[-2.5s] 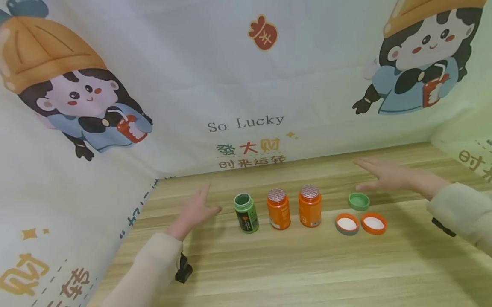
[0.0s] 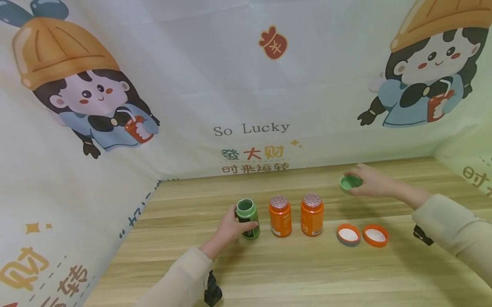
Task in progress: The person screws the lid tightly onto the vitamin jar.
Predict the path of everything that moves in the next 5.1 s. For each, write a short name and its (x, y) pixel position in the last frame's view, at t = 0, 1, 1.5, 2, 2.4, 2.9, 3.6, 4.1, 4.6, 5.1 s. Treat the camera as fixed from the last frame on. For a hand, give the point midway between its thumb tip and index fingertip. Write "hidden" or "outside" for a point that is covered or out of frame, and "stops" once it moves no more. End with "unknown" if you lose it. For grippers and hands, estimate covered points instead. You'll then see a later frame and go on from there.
green jar lid: (351, 182) (263, 194) (254, 199) (248, 203) stops
right hand: (331, 182) (256, 192) (244, 196) (239, 201) (238, 206) (239, 206) (235, 196) (242, 202) stops

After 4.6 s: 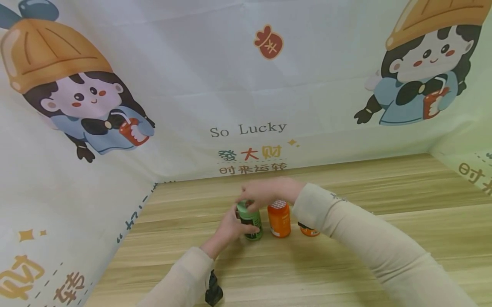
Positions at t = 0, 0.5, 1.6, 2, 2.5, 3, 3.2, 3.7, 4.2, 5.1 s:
green jar lid: (244, 206) (243, 206) (246, 206) (244, 206) (245, 206) (246, 206) (245, 207) (244, 208) (243, 207) (235, 208)
green jar with dark label: (251, 223) (250, 223) (250, 223) (250, 223) (250, 223) (250, 223) (250, 223) (251, 224) (251, 224) (240, 225)
left hand: (246, 210) (248, 213) (246, 211) (246, 214) (245, 212) (246, 212) (246, 213) (246, 213) (247, 213) (235, 214)
right hand: (237, 204) (237, 202) (240, 205) (240, 206) (237, 202) (240, 206) (238, 206) (241, 205) (241, 205) (321, 199)

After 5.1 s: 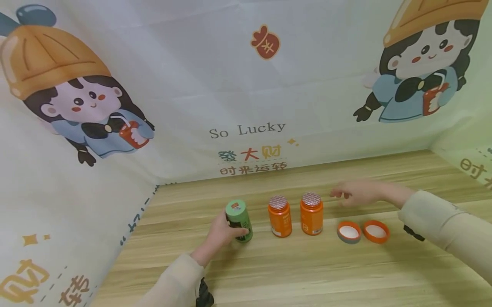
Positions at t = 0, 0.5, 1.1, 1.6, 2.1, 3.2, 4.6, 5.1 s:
grey lid with orange rim: (349, 232) (349, 232) (349, 232) (350, 233) (349, 213) (289, 191) (277, 202) (275, 203)
left hand: (236, 214) (244, 190) (270, 202) (274, 213) stops
right hand: (322, 198) (335, 220) (336, 228) (337, 228) (334, 208) (278, 189) (266, 203) (265, 204)

